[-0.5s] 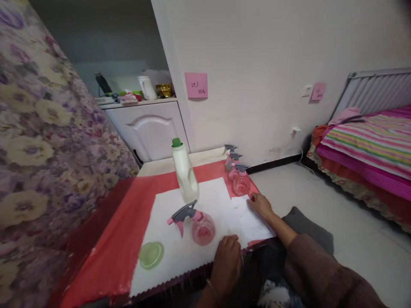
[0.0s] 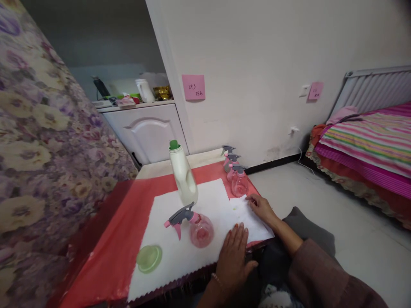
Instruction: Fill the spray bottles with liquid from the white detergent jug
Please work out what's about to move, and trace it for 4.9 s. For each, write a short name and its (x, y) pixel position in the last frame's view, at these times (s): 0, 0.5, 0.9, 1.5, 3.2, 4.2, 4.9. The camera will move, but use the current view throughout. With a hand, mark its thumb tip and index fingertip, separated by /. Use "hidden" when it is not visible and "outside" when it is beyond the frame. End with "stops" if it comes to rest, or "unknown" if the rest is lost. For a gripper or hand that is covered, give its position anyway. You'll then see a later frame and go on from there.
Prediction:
left hand: (256, 264)/(249, 232) (261, 277)/(255, 239) (258, 279)/(258, 246) (231, 297)/(237, 280) (148, 266)/(141, 252) (197, 222)/(193, 215) (197, 225)/(198, 214)
right hand: (251, 202)/(246, 200) (252, 216)/(251, 218) (254, 222)/(255, 224) (250, 221)/(251, 225) (200, 248)/(200, 220) (201, 250)/(204, 219) (202, 249)/(204, 218)

